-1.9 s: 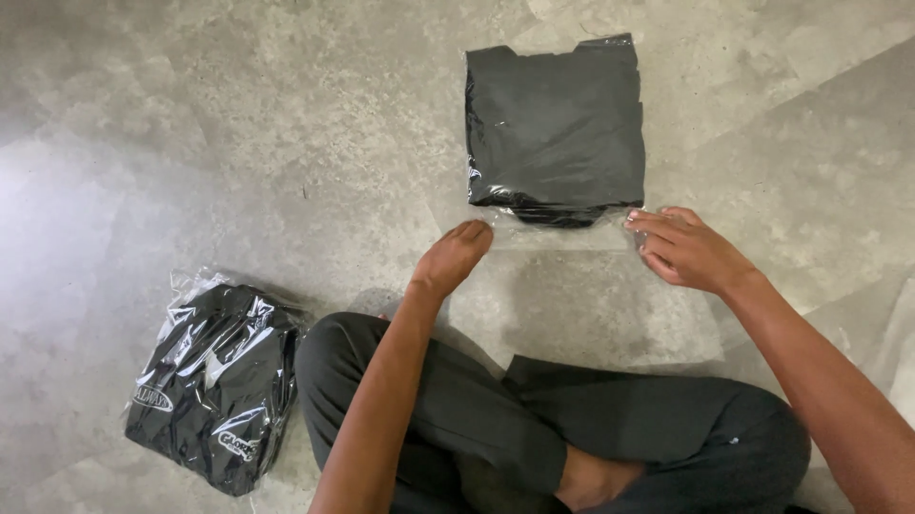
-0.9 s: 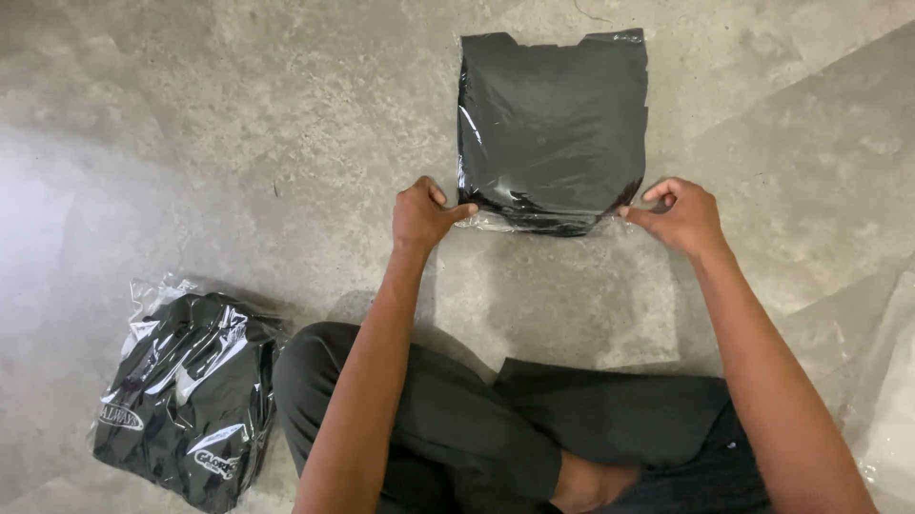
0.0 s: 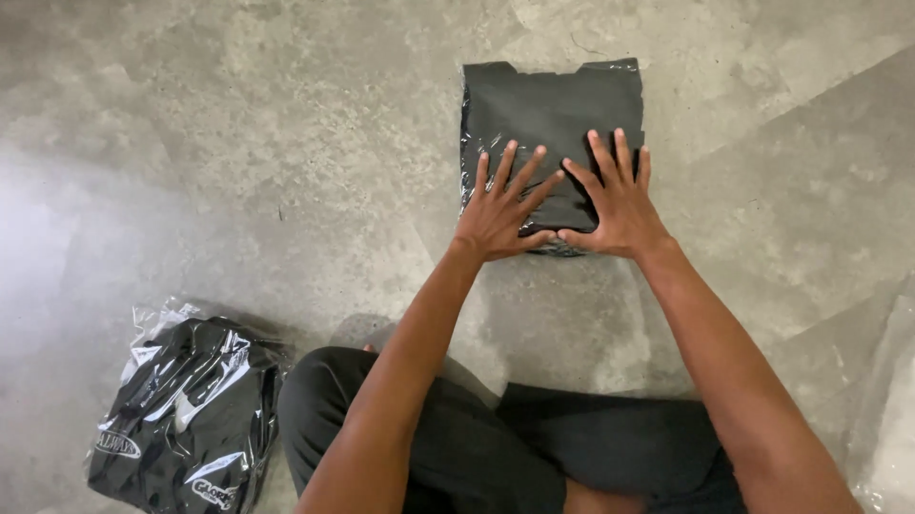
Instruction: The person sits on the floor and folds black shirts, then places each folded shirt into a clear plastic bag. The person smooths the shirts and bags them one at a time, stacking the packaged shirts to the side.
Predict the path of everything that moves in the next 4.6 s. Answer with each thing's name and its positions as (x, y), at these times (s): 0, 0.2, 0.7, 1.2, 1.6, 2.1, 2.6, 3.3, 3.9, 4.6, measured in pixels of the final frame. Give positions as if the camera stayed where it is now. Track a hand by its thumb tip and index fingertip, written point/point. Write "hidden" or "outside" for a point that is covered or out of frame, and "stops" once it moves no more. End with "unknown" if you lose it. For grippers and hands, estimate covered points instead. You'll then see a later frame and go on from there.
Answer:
black shirt packaged in clear plastic: (552, 157) (551, 156) (551, 156) (553, 158) (550, 153) (563, 147) (568, 262) (576, 255) stops
left hand: (555, 236)/(563, 174) (555, 231)/(565, 175) (555, 229)/(565, 175) (553, 227)/(563, 174) (592, 271)/(591, 265) (584, 226)/(581, 246) (466, 232)/(476, 235) (561, 252)/(574, 212) stops
right hand: (551, 230)/(564, 158) (551, 235)/(557, 161) (553, 230)/(556, 161) (554, 230)/(554, 162) (613, 116)/(666, 104) (648, 212)/(672, 204) (667, 327)/(638, 329) (570, 245)/(586, 203) stops

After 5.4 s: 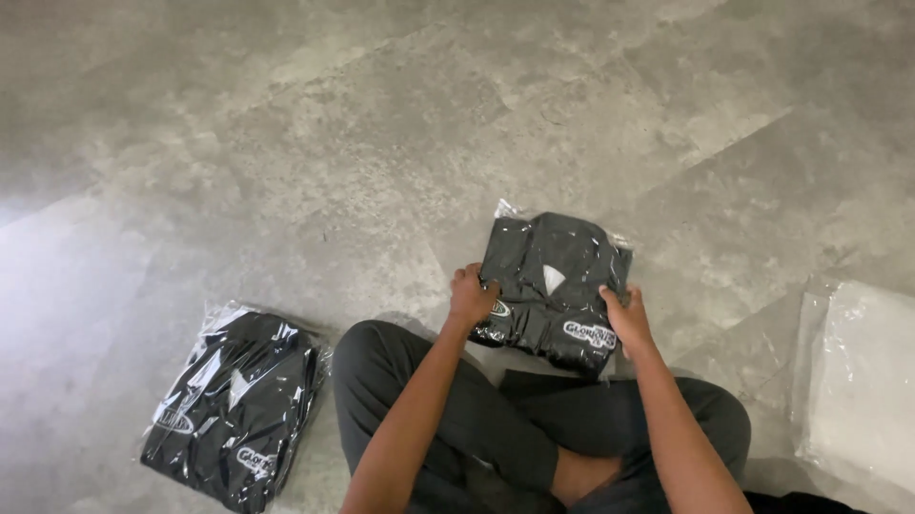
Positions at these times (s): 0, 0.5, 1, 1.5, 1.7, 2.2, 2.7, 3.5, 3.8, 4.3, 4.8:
black shirt packaged in clear plastic: (552, 291) (468, 287) (230, 375) (253, 390) (233, 400) (232, 403) (237, 402) (227, 387) stops
left hand: (497, 283)/(481, 268) (407, 243)/(398, 230) (139, 357)/(133, 348) (175, 382)/(165, 368) (167, 388)/(128, 372) (220, 406)/(182, 381) (223, 402)/(189, 377) (331, 369)/(327, 345) (569, 388)/(589, 369) outside outside
right hand: (597, 285)/(625, 286) (507, 305)/(514, 299) (266, 410)/(277, 376) (292, 419)/(326, 387) (295, 410)/(317, 359) (238, 415)/(198, 389) (243, 417)/(209, 385) (341, 375)/(327, 354) (573, 393)/(573, 381) outside outside

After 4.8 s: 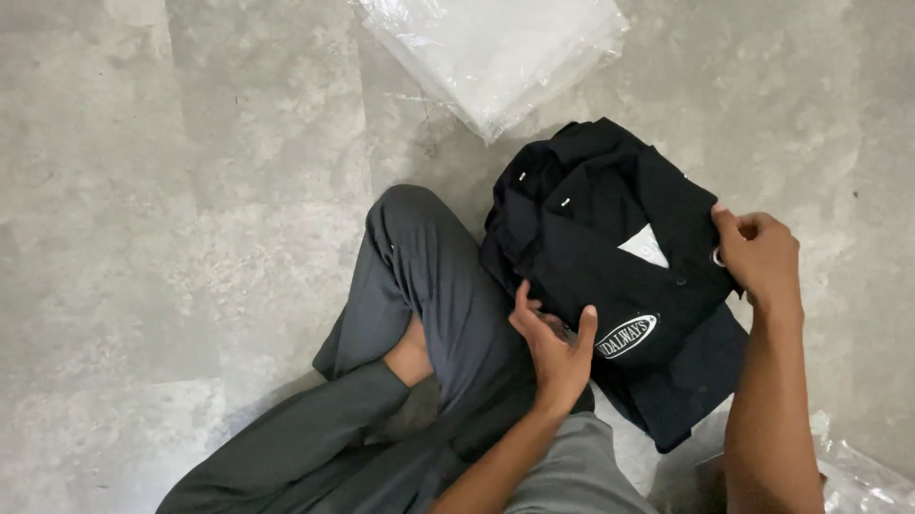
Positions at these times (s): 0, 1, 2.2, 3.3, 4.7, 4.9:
folded black shirt with white logos: (629, 257) (436, 302) (210, 279) stops
clear plastic bag: (493, 50) (493, 50) (493, 50) (223, 156) (134, 348) (145, 342)
left hand: (589, 309)/(525, 283) (380, 343)/(361, 311) (312, 213)/(294, 191) (201, 224)/(189, 222) (143, 351)/(94, 367) (195, 305)/(171, 294)
right hand: (718, 206)/(721, 238) (487, 268)/(489, 212) (365, 90)/(361, 73) (319, 95)/(313, 82) (239, 303)/(235, 302) (237, 305)/(235, 303)

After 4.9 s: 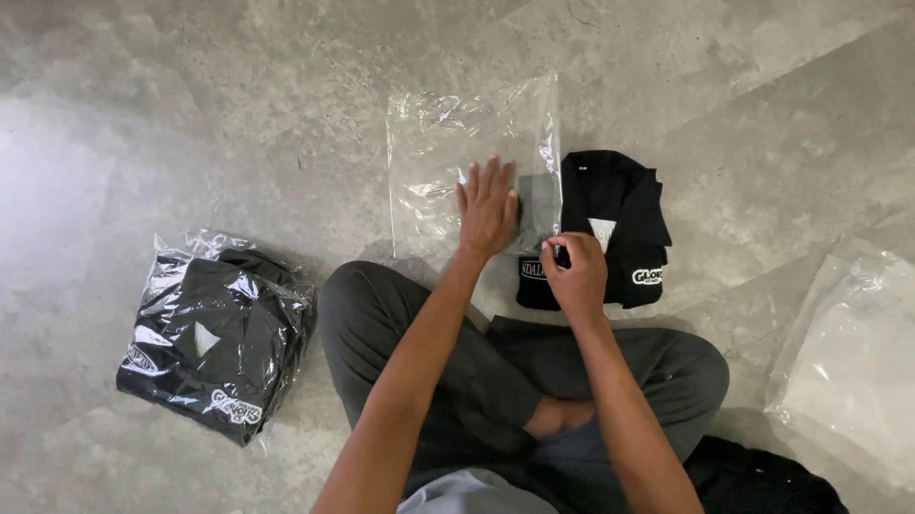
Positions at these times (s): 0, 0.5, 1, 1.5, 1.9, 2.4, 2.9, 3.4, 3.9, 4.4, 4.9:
folded black shirt with white logos: (595, 233) (595, 233) (595, 233) (595, 233) (595, 233) (595, 233) (595, 233) (584, 234) (619, 217) (662, 184) (650, 191)
clear plastic bag: (475, 168) (472, 176) (474, 174) (476, 173) (473, 178) (484, 178) (490, 174) (474, 181) (449, 173) (445, 165) (453, 164)
left hand: (513, 192)/(511, 163) (518, 201)/(516, 169) (522, 195)/(516, 160) (518, 177)/(526, 142) (521, 180)/(524, 142) (531, 141)/(540, 108) (533, 137)/(535, 104) (509, 203)/(506, 171) (488, 197)/(487, 165) (484, 198)/(482, 162) (537, 188)/(546, 157)
right hand: (546, 243)/(550, 243) (584, 256)/(579, 253) (543, 190)/(552, 193) (583, 191)/(583, 192) (564, 154)/(576, 150) (559, 152)/(561, 152) (607, 153)/(607, 149) (635, 202)/(666, 209) (639, 211)/(662, 201) (676, 237)/(733, 230) (686, 208)/(690, 226)

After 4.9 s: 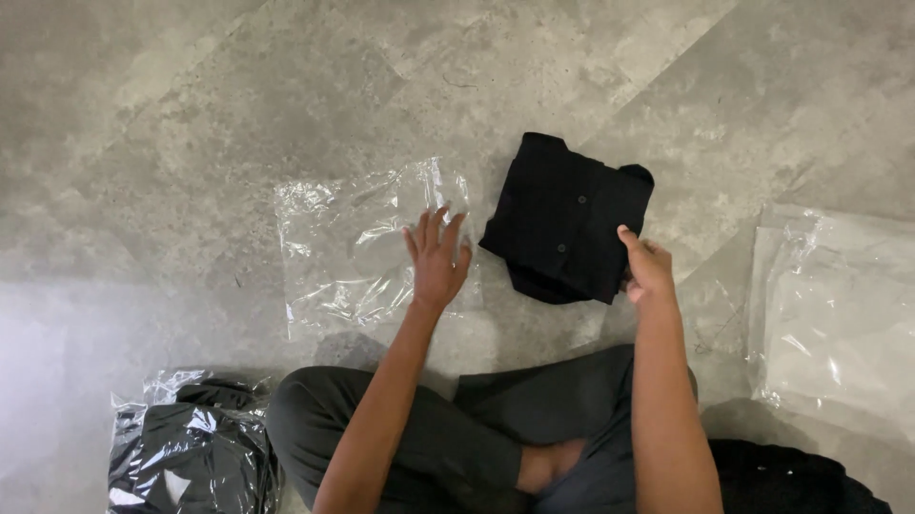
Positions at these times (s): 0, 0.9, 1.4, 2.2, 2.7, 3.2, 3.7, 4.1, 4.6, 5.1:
folded black shirt with white logos: (569, 218) (578, 236) (574, 258) (519, 269) (498, 292) (503, 286) (493, 300) stops
clear plastic bag: (375, 246) (375, 246) (375, 246) (387, 197) (403, 194) (393, 203) (389, 222) (373, 237) (382, 228) (391, 209)
left hand: (463, 245)/(461, 215) (550, 237)/(523, 214) (528, 206)/(551, 221) (458, 254)/(446, 216) (446, 263)/(440, 257) (443, 248)/(438, 248) (421, 235)/(425, 232) (433, 254)/(429, 249) (439, 286)/(428, 265) (431, 229)/(433, 224)
right hand: (609, 223)/(624, 236) (604, 227)/(633, 196) (537, 259)/(603, 193) (510, 285)/(541, 207) (502, 305)/(499, 234) (507, 307)/(518, 234) (489, 329)/(488, 257) (498, 316)/(462, 264) (487, 317)/(483, 248) (492, 326)/(482, 256)

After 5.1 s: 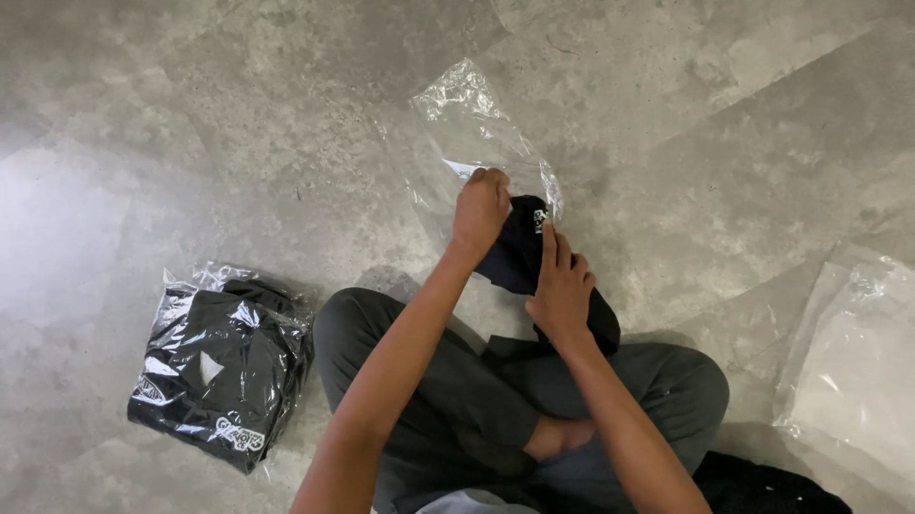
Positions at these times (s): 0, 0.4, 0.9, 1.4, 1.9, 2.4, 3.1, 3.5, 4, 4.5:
folded black shirt with white logos: (543, 271) (553, 266) (547, 263) (537, 236) (539, 233) (523, 238) (539, 244) (540, 243) (539, 227) (538, 217)
clear plastic bag: (472, 157) (471, 152) (472, 144) (467, 120) (486, 114) (505, 122) (518, 114) (527, 112) (526, 140) (528, 151)
left hand: (500, 188)/(504, 184) (516, 217)/(525, 210) (519, 217)/(521, 208) (474, 235)/(461, 215) (473, 223)/(459, 219) (475, 221)/(477, 221) (467, 217)/(448, 207) (495, 214)/(499, 221) (508, 240)/(507, 242) (495, 256)/(494, 254)
right hand: (537, 295)/(550, 224) (540, 287)/(526, 219) (529, 283)/(541, 223) (534, 252)/(559, 200) (531, 253)/(562, 201) (509, 232)/(530, 216) (522, 242)/(556, 213) (527, 247)/(563, 214) (526, 222)/(546, 208) (526, 212)/(547, 200)

